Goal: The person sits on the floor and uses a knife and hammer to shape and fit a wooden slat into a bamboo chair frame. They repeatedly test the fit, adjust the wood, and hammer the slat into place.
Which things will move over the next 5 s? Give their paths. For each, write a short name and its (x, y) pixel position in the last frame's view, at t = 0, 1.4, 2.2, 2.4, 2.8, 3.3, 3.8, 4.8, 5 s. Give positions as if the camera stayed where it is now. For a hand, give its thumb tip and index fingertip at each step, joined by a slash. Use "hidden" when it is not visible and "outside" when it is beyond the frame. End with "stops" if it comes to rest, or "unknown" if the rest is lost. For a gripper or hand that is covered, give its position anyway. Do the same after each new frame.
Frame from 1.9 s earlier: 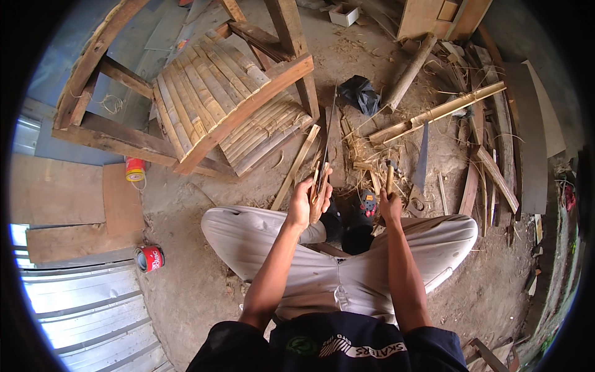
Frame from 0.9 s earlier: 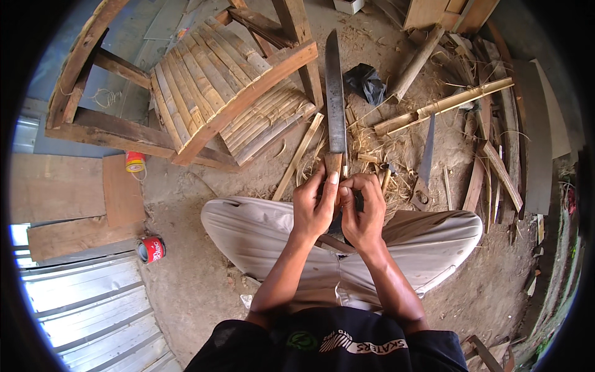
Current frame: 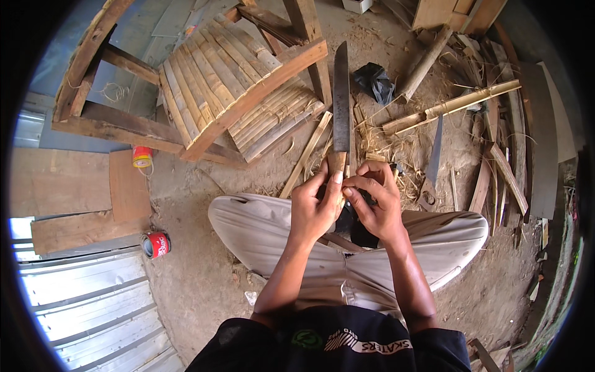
machete with wooden handle: (340, 119) (326, 117) (329, 116) (360, 132) (367, 133) (360, 166) (366, 169) (375, 163) (377, 161)
short bamboo piece: (347, 170) (337, 170) (340, 173) (320, 174) (293, 175) hidden hidden hidden hidden
long flat bamboo slat: (306, 154) (306, 154) (306, 154) (306, 154) (306, 154) (306, 154) (300, 134) (372, 104) (364, 111)
left hand: (341, 173)/(338, 160) (321, 162)/(334, 173) (327, 169)/(336, 172) (331, 183)/(339, 174) (288, 169)/(299, 171) (302, 177)/(295, 173) (303, 171)/(292, 164) (336, 84)/(348, 85) (332, 84)/(351, 89)
right hand: (347, 192)/(348, 180) (330, 202)/(338, 169) (366, 168)/(343, 161) (345, 158)/(341, 169) (353, 163)/(362, 167) (365, 186)/(361, 198) (367, 183)/(361, 198) (371, 182)/(363, 193) (373, 182)/(364, 193)

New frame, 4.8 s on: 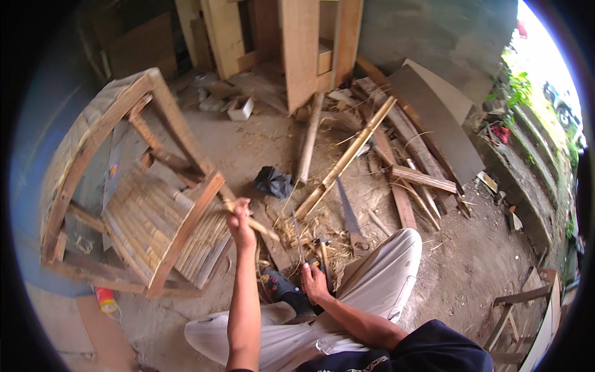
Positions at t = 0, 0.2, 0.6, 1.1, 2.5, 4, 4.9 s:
machete with wooden handle: (300, 249) (301, 246) (291, 253) (265, 247) (279, 257) (250, 232) (280, 260)
long flat bamboo slat: (253, 222) (249, 229) (238, 232) (242, 224) (248, 219) (260, 211) (256, 218)
left hand: (237, 207)/(247, 203) (234, 209)/(251, 205) (222, 205)/(238, 223) (204, 224)/(222, 236) (201, 210)/(212, 220) (227, 208)/(237, 212) (210, 209)/(223, 225)
right hand: (305, 265)/(304, 277) (306, 264)/(304, 276) (298, 266)/(298, 279) (272, 260)/(275, 276) (287, 267)/(294, 286) (267, 263)/(269, 279) (288, 269)/(293, 291)

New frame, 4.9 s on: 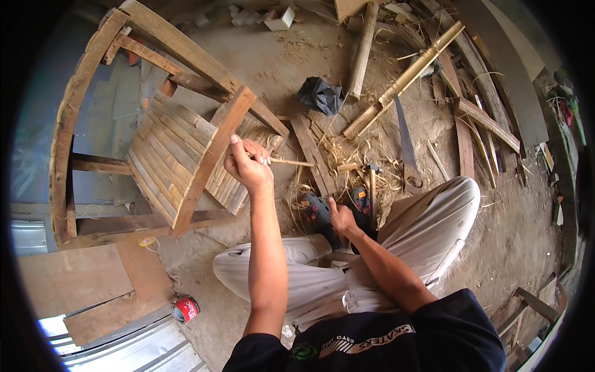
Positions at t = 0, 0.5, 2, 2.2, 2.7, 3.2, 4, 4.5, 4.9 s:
machete with wooden handle: (323, 186) (314, 186) (329, 188) (305, 179) (306, 174) (315, 186) (319, 189) (303, 181) (315, 184)
left hand: (231, 137)/(250, 154) (209, 151)/(228, 159) (217, 150)/(232, 165) (227, 142)/(237, 161) (247, 148)/(252, 169) (220, 150)/(236, 165) (215, 147)/(226, 158) (225, 143)/(237, 163) (215, 157)/(228, 174)
right hand: (331, 198)/(333, 222) (331, 198)/(335, 215) (334, 200)/(337, 218) (318, 203)/(319, 213) (326, 196)/(329, 216) (322, 199)/(325, 216) (331, 201)/(334, 219) (317, 205)/(318, 216) (325, 202)/(329, 218)

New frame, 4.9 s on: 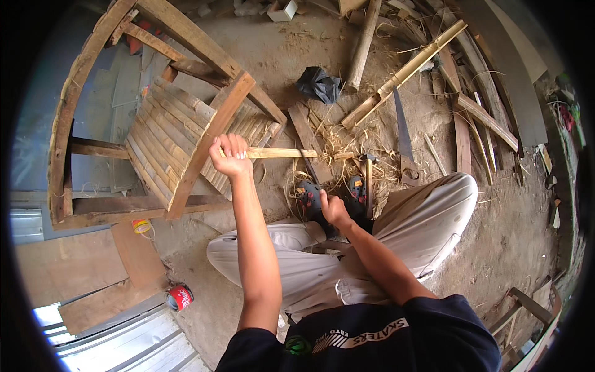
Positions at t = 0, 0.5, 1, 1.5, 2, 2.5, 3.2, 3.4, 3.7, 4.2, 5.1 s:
machete with wooden handle: (311, 172) (310, 173) (312, 172) (316, 173) (324, 172) (307, 170) (326, 172) (314, 170) (327, 172) (349, 159) (348, 163)
long flat bamboo slat: (271, 153) (274, 152) (268, 155) (270, 154) (275, 152) (272, 150) (273, 149) (272, 151) (271, 153) (235, 166) (250, 173)
left hand: (212, 139)/(225, 156) (218, 135)/(229, 155) (207, 142)/(218, 159) (214, 140)/(226, 159) (221, 136)/(232, 155) (217, 133)/(228, 151) (222, 130)/(234, 132) (216, 133)/(229, 136) (204, 149)/(237, 145) (154, 201)/(179, 188) (181, 206)/(184, 193)
right hand: (321, 190)/(325, 207) (325, 186)/(330, 208) (319, 187)/(325, 208) (326, 187)/(331, 211) (332, 187)/(335, 208) (322, 189)/(323, 204) (329, 186)/(333, 207) (325, 188)/(330, 208) (333, 186)/(335, 209) (349, 176)/(355, 186) (341, 182)/(354, 175)

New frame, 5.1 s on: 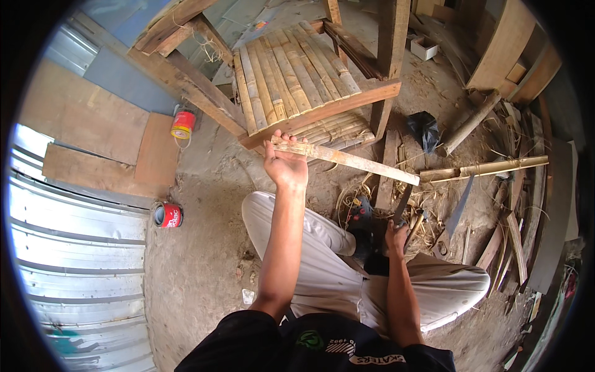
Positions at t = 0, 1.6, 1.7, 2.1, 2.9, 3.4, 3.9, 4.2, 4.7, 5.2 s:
long flat bamboo slat: (350, 160) (350, 68) (350, 69) (341, 50) (343, 54) (341, 53) stops
left hand: (264, 141)/(278, 132) (343, 72)/(334, 63) (342, 72)/(334, 63) (339, 67)/(334, 61) (357, 85)/(349, 67) (358, 91)/(355, 76) (357, 91)/(355, 77) (355, 89)/(354, 74) (356, 82)/(359, 74) (354, 75)/(354, 66)
right hand: (391, 218)/(402, 219) (381, 98)/(379, 107) (382, 102)/(381, 111) (373, 76)/(373, 84) (372, 92)/(371, 104) (368, 91)/(367, 101) (367, 90)/(367, 102) (366, 90)/(366, 103) (365, 90)/(368, 102) (367, 92)/(371, 100)

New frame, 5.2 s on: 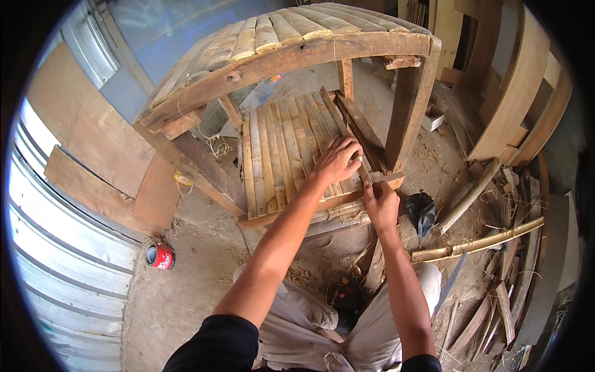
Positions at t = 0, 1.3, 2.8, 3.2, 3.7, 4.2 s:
long flat bamboo slat: (346, 135) (373, 173) (343, 129) (343, 129) stops
left hand: (359, 162)/(360, 152) (380, 145)/(376, 142) (342, 168)/(338, 150) stops
right hand: (369, 184)/(372, 191) (366, 280)/(369, 280) (358, 166)/(366, 155) (362, 170)/(372, 159) (366, 184)/(371, 173) (365, 182)/(368, 170)

